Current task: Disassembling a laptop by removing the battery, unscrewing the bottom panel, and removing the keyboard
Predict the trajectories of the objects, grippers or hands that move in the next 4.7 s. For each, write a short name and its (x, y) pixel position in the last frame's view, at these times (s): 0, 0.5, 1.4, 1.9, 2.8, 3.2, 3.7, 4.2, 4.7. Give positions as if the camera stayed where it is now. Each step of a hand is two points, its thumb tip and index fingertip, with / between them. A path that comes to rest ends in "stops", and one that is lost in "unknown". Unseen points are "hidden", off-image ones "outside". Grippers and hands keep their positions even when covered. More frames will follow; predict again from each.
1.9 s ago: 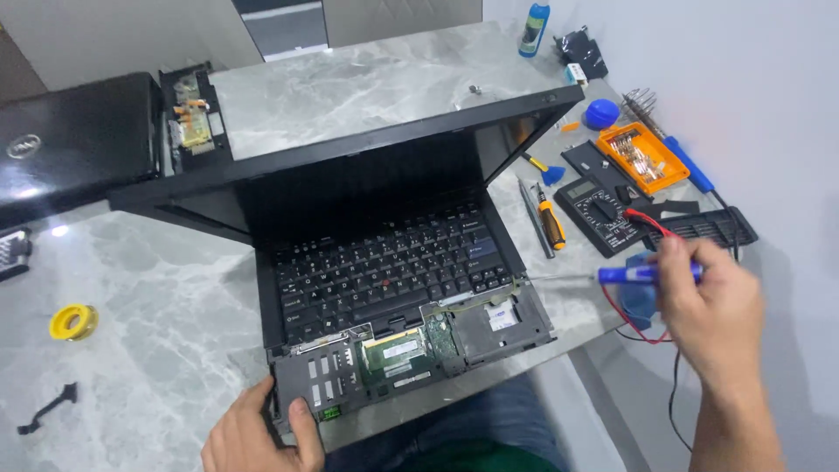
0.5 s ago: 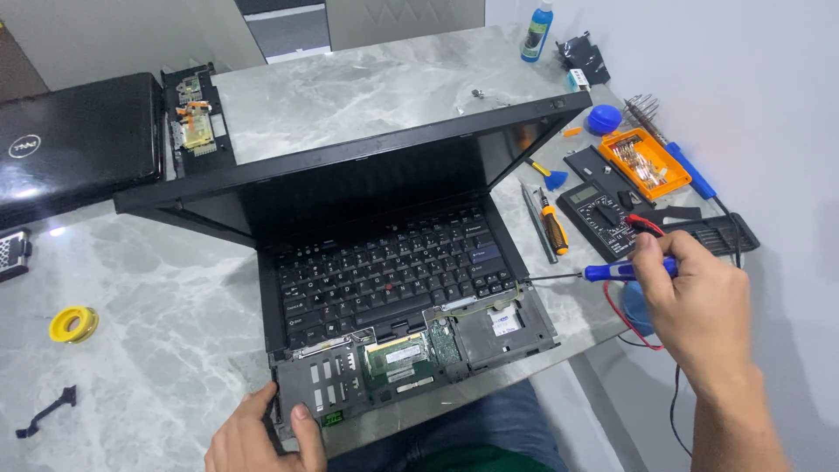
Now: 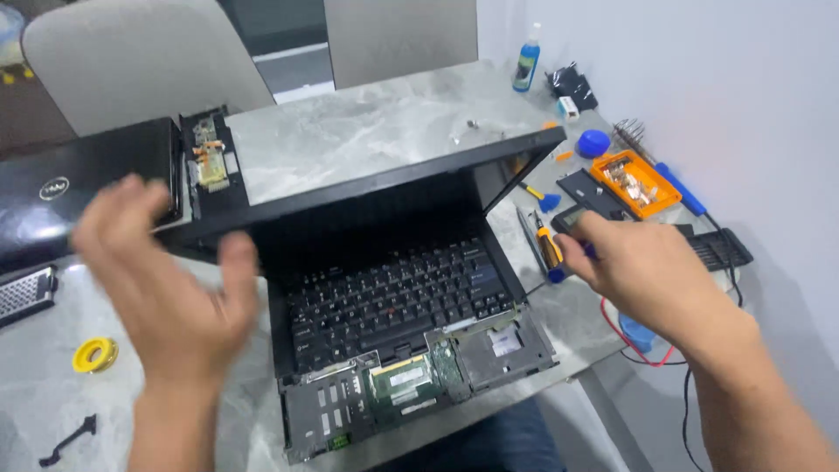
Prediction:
blue-handled screwdriver: (558, 271) (556, 273) (549, 271) (542, 272) (542, 265) (541, 264) (541, 262) (547, 248) (543, 259)
black ThinkPad laptop: (387, 282) (384, 252) stops
left hand: (235, 245)/(167, 200) (190, 91)/(168, 80) (187, 264)/(192, 243) (203, 274)/(224, 267) (246, 274)/(251, 280) (250, 276)/(254, 280) (259, 280)/(258, 278) (259, 279)/(254, 273) (251, 278)/(254, 278)
right hand: (563, 249)/(597, 250) (556, 255)/(587, 253) (558, 261)/(554, 269) (537, 252)/(546, 249) (546, 240)/(510, 210) (550, 242)/(521, 216) (548, 269)/(525, 251) (529, 262)/(525, 243) (555, 270)/(515, 238)

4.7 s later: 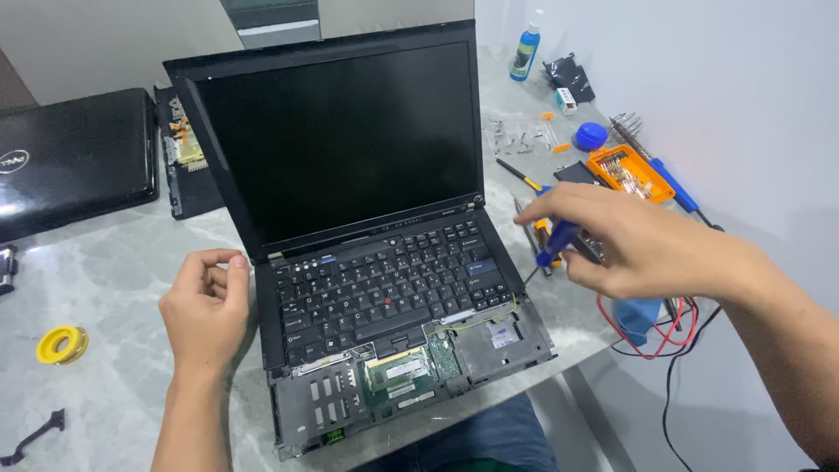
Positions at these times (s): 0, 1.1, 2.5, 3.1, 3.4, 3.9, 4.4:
blue-handled screwdriver: (551, 249) (583, 215) (610, 149) (601, 153) (651, 228) (578, 336) (566, 331)
left hand: (236, 262)/(239, 262) (236, 262)/(244, 269) (241, 261)/(247, 268) (239, 260)/(246, 268) (245, 266)/(250, 273) (251, 340)/(254, 333) (269, 340)/(256, 337)
right hand: (563, 261)/(522, 226) (609, 209)/(591, 197) (610, 144)/(612, 143) (621, 142)/(619, 150) (679, 187)/(662, 215) (518, 274)/(513, 267) (509, 269)/(508, 268)

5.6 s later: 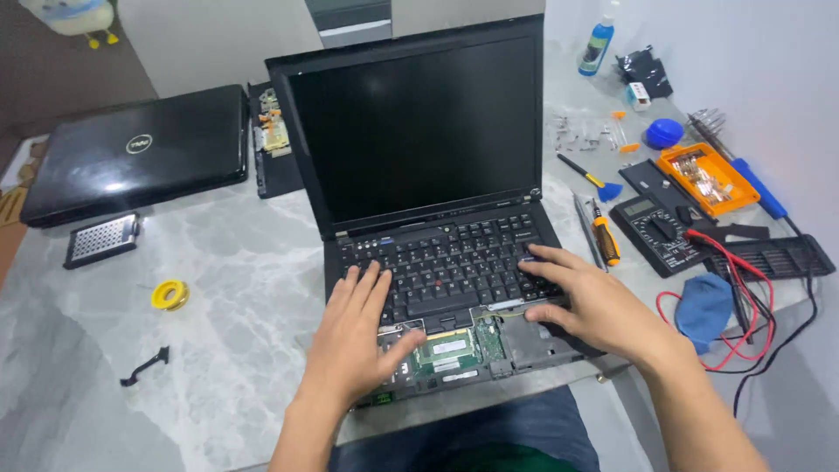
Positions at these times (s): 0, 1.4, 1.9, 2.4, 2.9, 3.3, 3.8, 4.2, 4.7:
blue-handled screwdriver: hidden (590, 285) (593, 287) (596, 289) (602, 300) (607, 308) (622, 340) (615, 341) (609, 327)
left hand: (422, 332)/(384, 271) (435, 332)/(430, 309) (435, 328)/(427, 311) (432, 332)/(423, 314) (436, 335)/(427, 320) (432, 333)/(423, 321) (430, 336)/(416, 321) (345, 269)/(297, 246) (330, 255)/(339, 266)
right hand: (525, 318)/(520, 266) (552, 310)/(543, 267) (554, 301)/(548, 266) (558, 302)/(558, 269) (560, 304)/(555, 284) (560, 305)/(563, 280) (560, 279)/(565, 279) (562, 282)/(564, 275) (562, 263)/(565, 256)

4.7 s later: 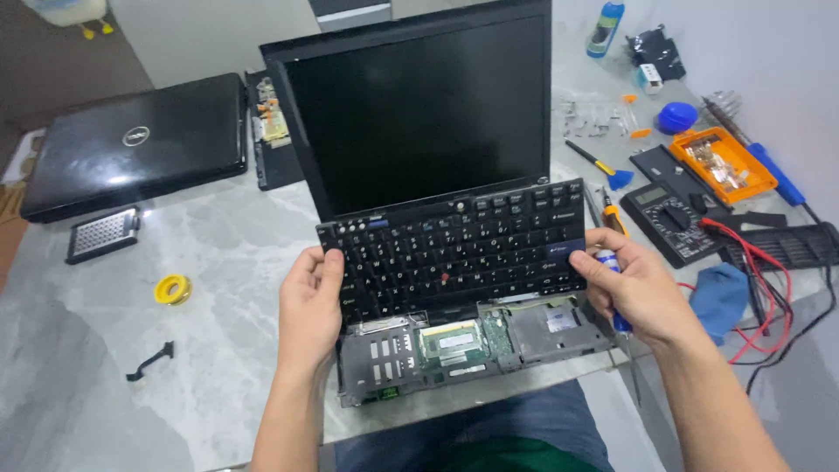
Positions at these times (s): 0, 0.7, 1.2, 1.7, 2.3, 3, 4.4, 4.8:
blue-handled screwdriver: (621, 323) (604, 284) (618, 285) (619, 299) (590, 283) hidden (637, 318) (646, 354)
black laptop keyboard: (452, 256) (440, 230) (449, 233) (432, 243) (409, 226) (396, 220) (163, 125) (186, 119)
left hand: (334, 251)/(344, 262) (325, 229)/(338, 241) (328, 231)/(341, 246) (314, 247)/(333, 243) (303, 230)/(313, 231) (297, 238)/(309, 238) (116, 157)/(135, 165) (162, 169)/(178, 194)
right hand: (573, 257)/(576, 250) (556, 221)/(554, 215) (567, 222)/(565, 214) (565, 235)/(576, 232) (540, 218)/(532, 206) (459, 279)/(467, 285) (608, 315)/(594, 290) (632, 286)/(593, 299)

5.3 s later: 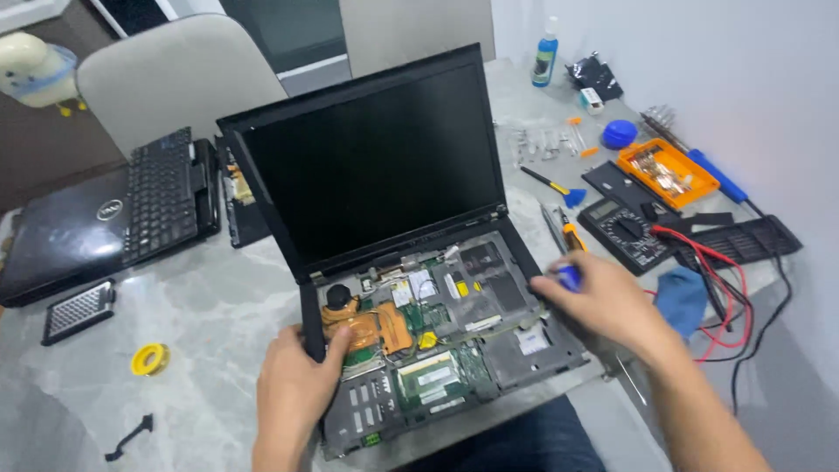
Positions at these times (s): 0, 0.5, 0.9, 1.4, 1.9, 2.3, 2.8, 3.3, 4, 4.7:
blue-handled screwdriver: (569, 279) (548, 275) (549, 276) (550, 277) (551, 278) (541, 260) (516, 236) (515, 235) (514, 234) (520, 238)
left hand: (343, 326)/(302, 335) (326, 331)/(311, 351) (328, 332)/(313, 349) (326, 331)/(308, 343) (319, 298)/(299, 305) (320, 297)/(296, 301) (295, 229)/(288, 240) (299, 217)/(299, 235) (310, 228)/(306, 251) (306, 276)/(295, 280)
right hand: (537, 286)/(553, 280) (529, 283)/(560, 284) (531, 279)/(556, 271) (530, 282)/(556, 275) (529, 291)/(558, 271) (510, 268)/(538, 252) (499, 245)/(521, 229) (500, 236)/(526, 231) (501, 235)/(525, 233) (494, 244)/(526, 232)

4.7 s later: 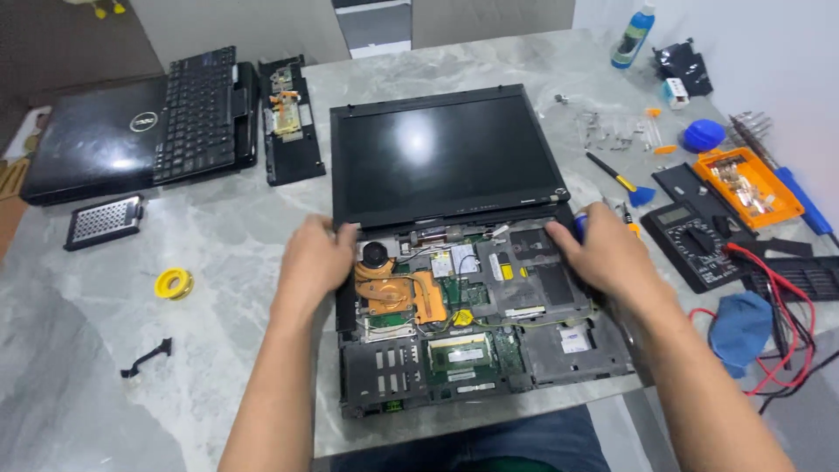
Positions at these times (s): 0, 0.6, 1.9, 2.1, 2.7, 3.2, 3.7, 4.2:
blue-handled screwdriver: (581, 226) (584, 217) (598, 246) stops
left hand: (345, 225)/(329, 226) (355, 248)/(333, 247) (363, 245)/(341, 251) (364, 243)/(341, 243) (351, 255)/(338, 258) (361, 252)/(333, 267) (357, 260)/(334, 249) (351, 269)/(332, 264)
right hand: (552, 227)/(586, 220) (551, 229)/(586, 223) (566, 250)/(595, 239) (568, 256)/(602, 248) (559, 253)/(604, 252) (562, 256)/(603, 248) (564, 253)/(603, 253) (564, 253)/(604, 255)

